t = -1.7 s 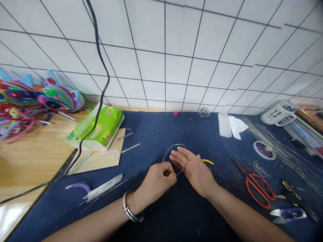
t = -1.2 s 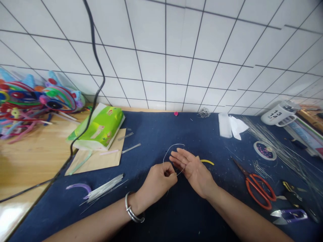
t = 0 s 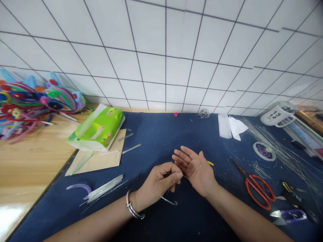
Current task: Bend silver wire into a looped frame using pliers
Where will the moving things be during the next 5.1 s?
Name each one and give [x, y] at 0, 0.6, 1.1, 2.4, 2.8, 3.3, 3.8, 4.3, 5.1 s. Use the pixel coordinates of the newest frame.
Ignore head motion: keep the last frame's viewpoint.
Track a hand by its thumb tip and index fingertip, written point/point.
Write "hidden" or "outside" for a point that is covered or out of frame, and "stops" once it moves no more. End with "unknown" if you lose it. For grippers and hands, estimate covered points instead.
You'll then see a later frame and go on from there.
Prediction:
curved silver wire: [165, 198] [154, 162] [160, 181] [157, 187] [172, 176] [164, 148] [163, 151] [168, 154] [168, 155]
left hand: [181, 175]/[180, 181] [178, 165]/[180, 168] [178, 165]/[179, 171] [172, 155]/[170, 162] [174, 157]/[171, 164] [177, 164]/[177, 168] [175, 166]/[174, 171] [172, 170]/[172, 175] [173, 173]/[173, 178]

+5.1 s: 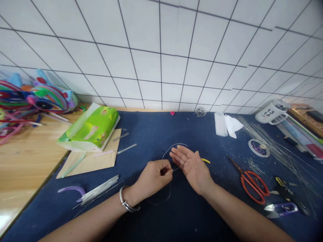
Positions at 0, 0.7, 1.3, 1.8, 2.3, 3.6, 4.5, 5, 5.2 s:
curved silver wire: [165, 154] [165, 154] [165, 154] [165, 155] [165, 155] [165, 156] [164, 157] [159, 173] [156, 163]
left hand: [169, 172]/[170, 177] [169, 171]/[170, 176] [169, 171]/[169, 176] [169, 171]/[169, 176] [169, 172]/[168, 178] [169, 172]/[169, 178] [171, 171]/[172, 176] [171, 162]/[173, 167] [171, 159]/[173, 164]

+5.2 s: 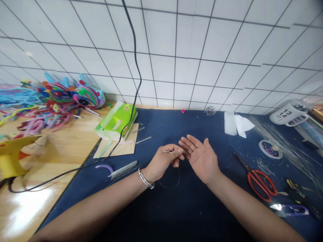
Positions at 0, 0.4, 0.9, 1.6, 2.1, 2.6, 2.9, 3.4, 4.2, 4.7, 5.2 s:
curved silver wire: [169, 152] [165, 153] [161, 172] [163, 165] [160, 138] [156, 136] [160, 138] [163, 140] stops
left hand: [181, 150]/[183, 154] [179, 154]/[179, 157] [172, 153]/[170, 159] [167, 144]/[167, 150] [175, 152]/[175, 155] [171, 147]/[172, 152] [173, 150]/[173, 155] [174, 152]/[173, 157] stops
right hand: [208, 139]/[191, 136] [203, 131]/[188, 129] [197, 138]/[183, 136] [176, 153]/[175, 145] [179, 148]/[175, 148] [186, 142]/[184, 132] [189, 138]/[186, 130] [197, 130]/[186, 130] [200, 130]/[189, 125] [199, 136]/[196, 124] [210, 132]/[207, 131]

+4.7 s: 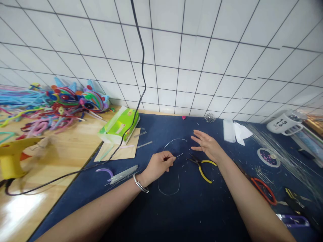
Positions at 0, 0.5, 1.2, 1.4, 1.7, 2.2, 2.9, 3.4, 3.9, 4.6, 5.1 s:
curved silver wire: [166, 146] [166, 146] [166, 147] [167, 147] [166, 146] [166, 146] [163, 145] [158, 141] [164, 145] [167, 148] [159, 141]
left hand: [175, 157]/[173, 163] [175, 157]/[174, 163] [175, 158]/[174, 163] [175, 158]/[174, 162] [175, 157]/[173, 163] [175, 157]/[174, 162] [175, 157]/[173, 163] [172, 152]/[171, 160] [172, 155]/[169, 162] [170, 157]/[169, 163] [167, 151]/[164, 158]
right hand: [199, 142]/[197, 130] [210, 138]/[207, 137] [209, 141]/[207, 139] [209, 138]/[206, 140] [204, 140]/[203, 140] [204, 140]/[202, 141] [190, 150]/[189, 152] [186, 148]/[185, 149] [183, 154]/[182, 156] stops

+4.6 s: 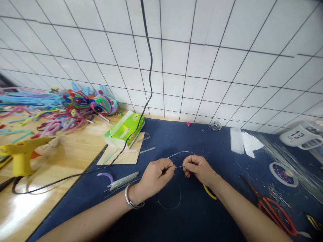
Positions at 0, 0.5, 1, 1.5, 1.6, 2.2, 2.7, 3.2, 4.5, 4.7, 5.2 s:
curved silver wire: [169, 157] [161, 149] [149, 140] [148, 138] [148, 138] [166, 154] [169, 157] [173, 161] stops
left hand: [172, 167]/[171, 174] [169, 161]/[166, 168] [162, 153]/[160, 159] [161, 152]/[159, 158] [161, 152]/[160, 158] [173, 167]/[171, 175] [174, 169]/[172, 175] stops
right hand: [186, 166]/[185, 166] [185, 166]/[184, 167] [159, 189]/[158, 190] [155, 193]/[156, 192] [158, 188]/[159, 189] [192, 160]/[193, 164] [188, 166]/[188, 169] stops

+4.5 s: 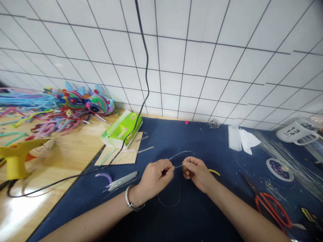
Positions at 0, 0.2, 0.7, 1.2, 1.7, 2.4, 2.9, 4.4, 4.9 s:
left hand: [170, 168]/[171, 174] [171, 169]/[171, 174] [171, 169]/[170, 175] [171, 169]/[171, 175] [171, 169]/[170, 175] [171, 168]/[170, 174] [171, 168]/[170, 174] [163, 170]/[161, 175] [163, 170]/[161, 175]

